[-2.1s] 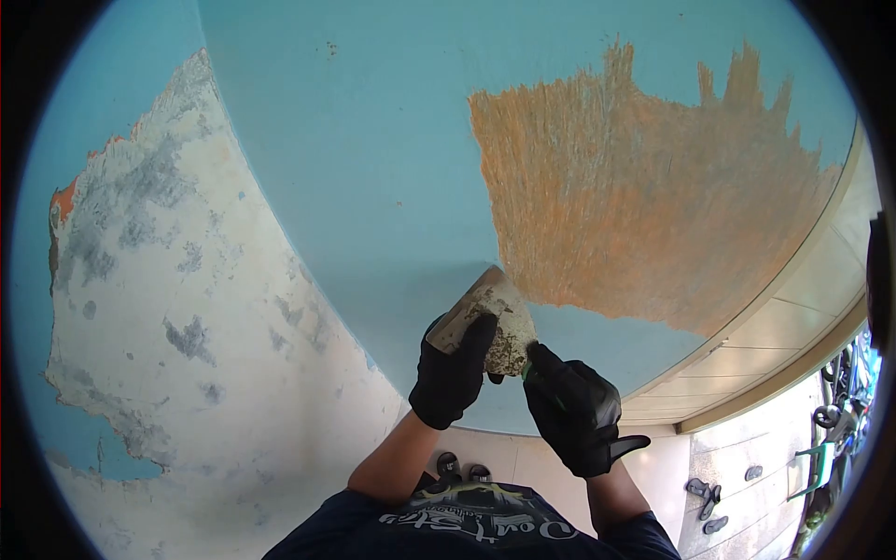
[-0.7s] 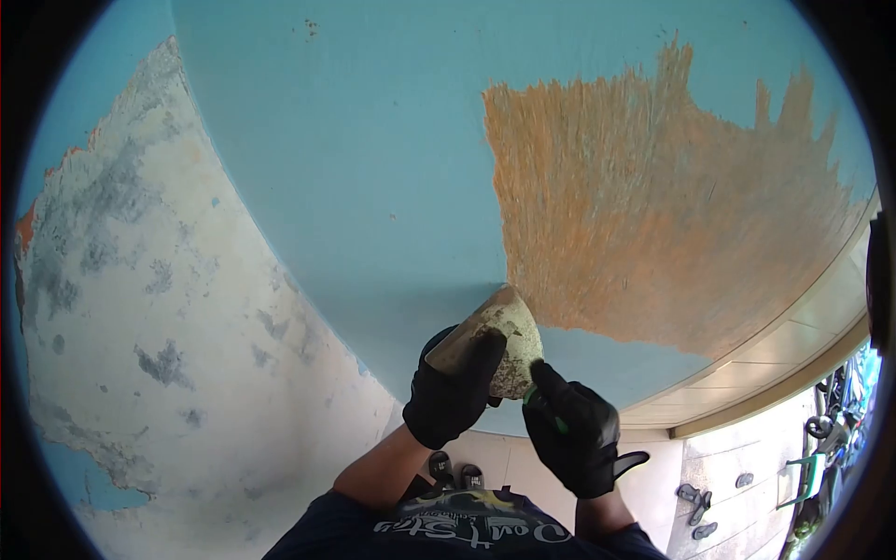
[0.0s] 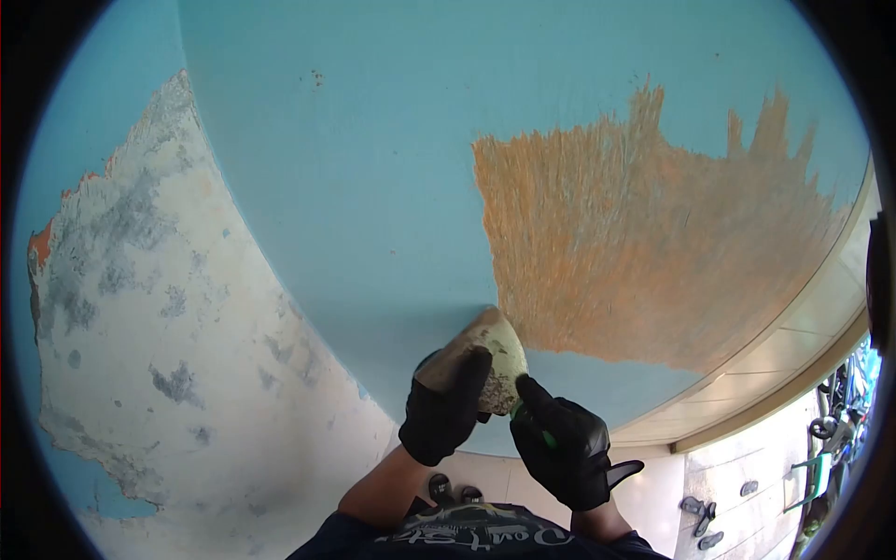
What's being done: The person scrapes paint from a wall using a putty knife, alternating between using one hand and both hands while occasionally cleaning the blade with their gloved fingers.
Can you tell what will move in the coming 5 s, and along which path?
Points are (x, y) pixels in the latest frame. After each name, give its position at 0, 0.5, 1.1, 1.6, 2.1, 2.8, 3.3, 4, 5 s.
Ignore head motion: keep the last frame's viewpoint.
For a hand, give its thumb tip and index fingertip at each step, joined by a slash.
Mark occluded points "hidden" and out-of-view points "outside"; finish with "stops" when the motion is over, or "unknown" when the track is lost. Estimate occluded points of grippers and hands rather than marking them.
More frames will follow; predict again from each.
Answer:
green-handled putty knife: (498, 382) (492, 362) (540, 440) (607, 331) (549, 322) (560, 324) (488, 441) (469, 363) (454, 330)
left hand: (477, 341)/(481, 340) (472, 336)/(478, 341) (534, 502)/(533, 447) (480, 496)/(471, 452) (478, 495)/(479, 466) (472, 488)/(473, 460) (472, 496)/(472, 468) (447, 460)/(413, 406) (433, 422)/(391, 377)
right hand: (525, 414)/(528, 371) (515, 407)/(520, 364) (521, 489)/(523, 459) (592, 389)/(564, 360) (551, 372)/(544, 379) (552, 372)/(541, 382) (470, 490)/(464, 466) (515, 341)/(488, 307) (498, 314)/(459, 270)

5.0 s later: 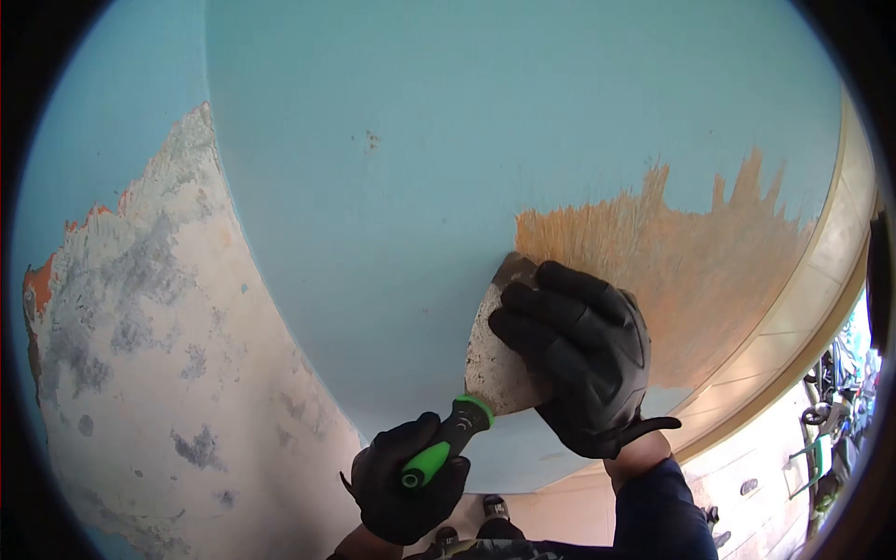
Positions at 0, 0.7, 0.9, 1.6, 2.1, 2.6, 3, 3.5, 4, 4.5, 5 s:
green-handled putty knife: (493, 378) (490, 383) (493, 387) (489, 388) (488, 368) (512, 420) (505, 394) (488, 383) (494, 388) (479, 371) (473, 374)
left hand: (471, 462)/(432, 427) (459, 463)/(426, 427) (459, 460)/(425, 425) (452, 460)/(421, 429) (443, 450)/(427, 414) (438, 465)/(447, 434) (466, 438)/(443, 401) (456, 435)/(429, 413) (466, 438)/(443, 411) (457, 426)/(429, 396) (453, 427)/(419, 400)
right hand: (533, 361)/(505, 327) (527, 360)/(505, 324) (527, 360)/(502, 325) (530, 359)/(508, 327) (526, 344)/(510, 316) (587, 433)/(577, 420) (558, 383)/(545, 354) (572, 406)/(556, 384) (539, 380)/(518, 353) (522, 357)/(503, 335) (519, 360)/(498, 336)

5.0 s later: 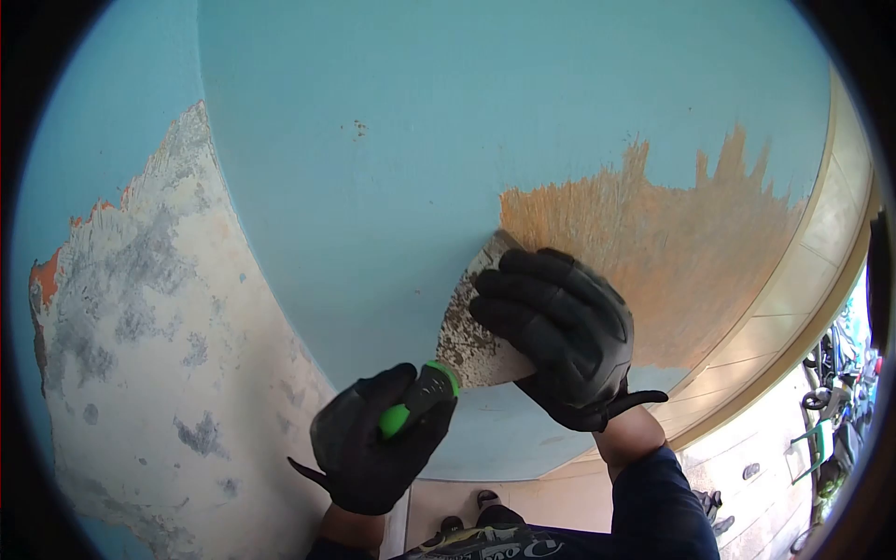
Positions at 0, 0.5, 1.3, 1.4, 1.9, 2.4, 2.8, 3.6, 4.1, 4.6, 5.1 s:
green-handled putty knife: (463, 350) (462, 348) (465, 340) (471, 353) (474, 349) (470, 340) (494, 408) (550, 472) (565, 524) (581, 542) (561, 521)
left hand: (447, 406)/(412, 378) (443, 405)/(407, 379) (440, 399)/(402, 375) (443, 407)/(407, 381) (448, 396)/(413, 377) (448, 402)/(411, 379) (472, 458)/(449, 440) (534, 514)/(533, 493) (572, 532)/(533, 499) (575, 522)/(540, 498) (565, 524)/(560, 513)
right hand: (508, 335)/(485, 311) (501, 338)/(486, 304) (509, 322)/(487, 292) (510, 332)/(496, 304) (509, 326)/(499, 298) (512, 321)/(499, 296) (530, 409)/(513, 385) (532, 492)/(519, 478) (560, 552)/(558, 545) outside/(560, 550) (577, 553)/(555, 545)

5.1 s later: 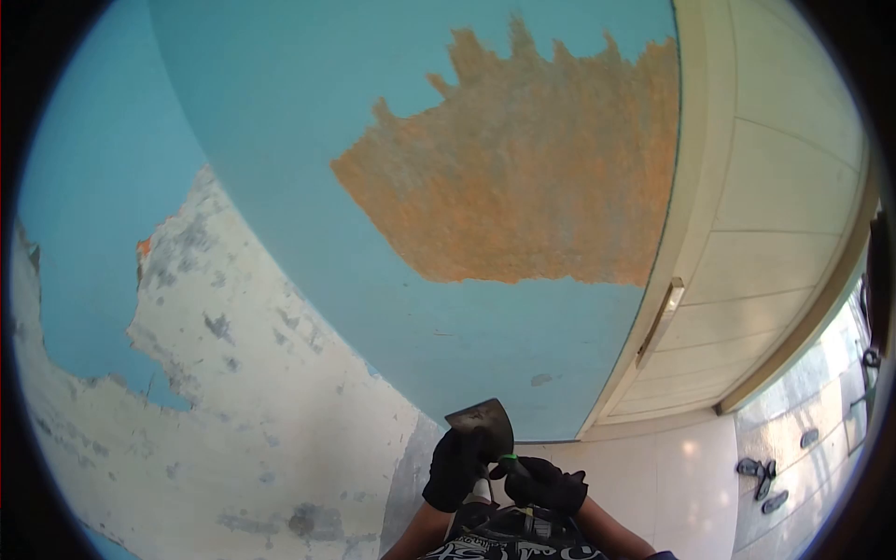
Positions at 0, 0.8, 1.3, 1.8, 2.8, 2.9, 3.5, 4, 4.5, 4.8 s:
green-handled putty knife: (494, 442) (515, 450) (445, 384) (436, 350) (468, 339) (465, 335) (468, 337) (469, 338) (466, 340) (480, 344)
left hand: (491, 443)/(489, 431) (521, 464)/(521, 448) (449, 427)/(431, 402) (426, 391)/(413, 368) (480, 385)/(478, 368) (478, 380)/(475, 363) (479, 380)/(476, 366) (482, 388)/(480, 371) (485, 401)/(486, 375) (493, 409)/(496, 383)
right hand: (511, 483)/(497, 473) (534, 447)/(517, 422) (464, 364)/(450, 349) (458, 345)/(467, 306) (470, 303)/(464, 284) (465, 301)/(459, 282) (463, 302)/(459, 282) (468, 303)/(463, 286) (458, 304)/(455, 289) (468, 302)/(465, 290)

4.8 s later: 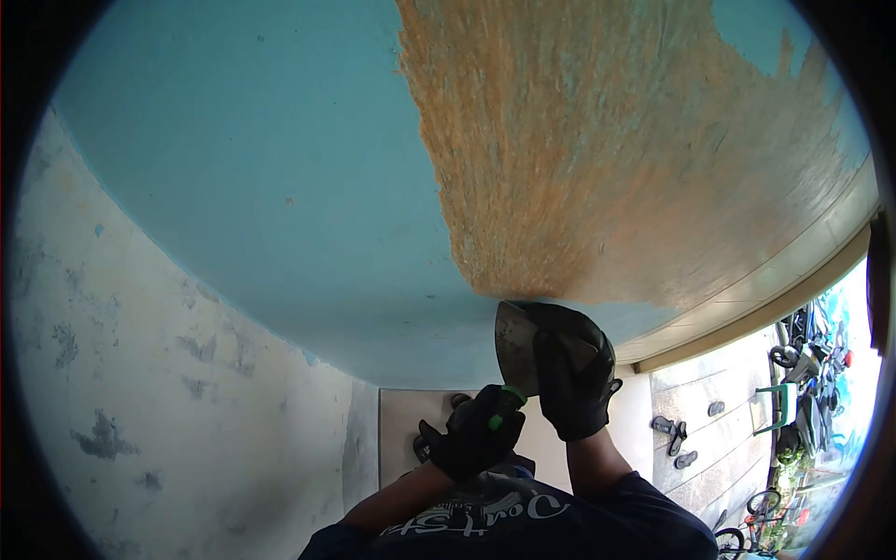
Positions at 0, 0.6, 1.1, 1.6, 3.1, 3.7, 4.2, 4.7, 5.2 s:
green-handled putty knife: (519, 371) (517, 370) (530, 392) (479, 408) (495, 412) (470, 388) (515, 347) (475, 387) (472, 386)
left hand: (510, 430)/(513, 400) (518, 424)/(517, 396) (506, 441)/(491, 419) (452, 459)/(433, 435) (447, 452)/(437, 441) (436, 436)/(419, 423) (450, 410)/(435, 394) (445, 441)/(425, 420) (445, 436)/(427, 417)
right hand: (548, 339)/(543, 318) (544, 336)/(541, 317) (575, 352)/(571, 331) (519, 420)/(524, 373) (530, 374)/(540, 361) (499, 362)/(501, 353) (551, 330)/(561, 306) (504, 356)/(509, 350) (505, 361)/(505, 350)

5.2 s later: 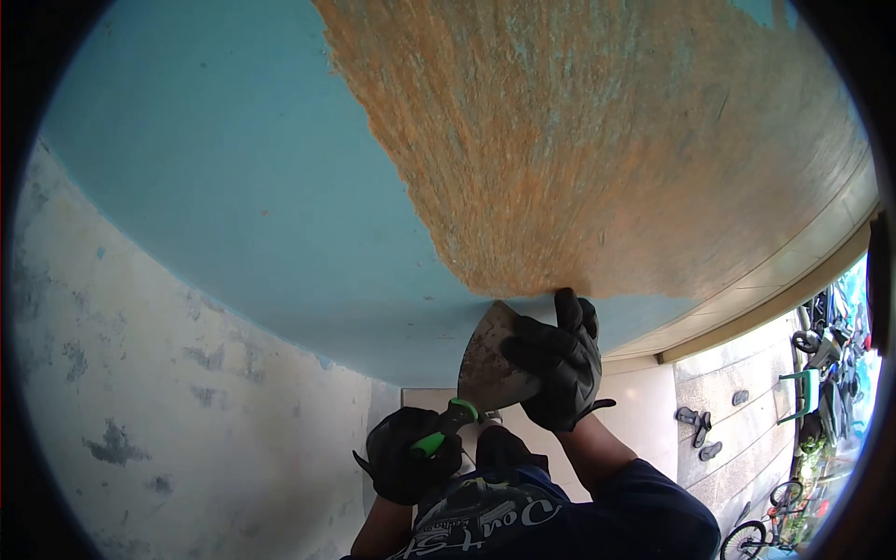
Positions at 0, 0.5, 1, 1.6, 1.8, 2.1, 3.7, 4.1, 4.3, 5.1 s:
green-handled putty knife: (479, 388) (479, 396) (573, 446) (591, 421) (578, 382) (566, 361) (543, 373) (570, 369) (558, 365) (561, 384)
left hand: (454, 439)/(434, 420) (451, 445)/(427, 435) (545, 499)/(538, 479) (571, 387)/(579, 389) (553, 350)/(574, 353) (530, 325)/(554, 326) (514, 338)/(534, 355) (556, 339)/(555, 337) (530, 338)/(534, 337) (560, 378)/(555, 368)
right hand: (511, 362)/(510, 351) (517, 361)/(517, 350) (554, 477)/(542, 445) (574, 457)/(571, 427) (558, 418)/(575, 364) (560, 399)/(563, 380) (533, 408)/(539, 379) (552, 412)/(554, 389) (536, 404)/(539, 380) (596, 351)/(579, 322)

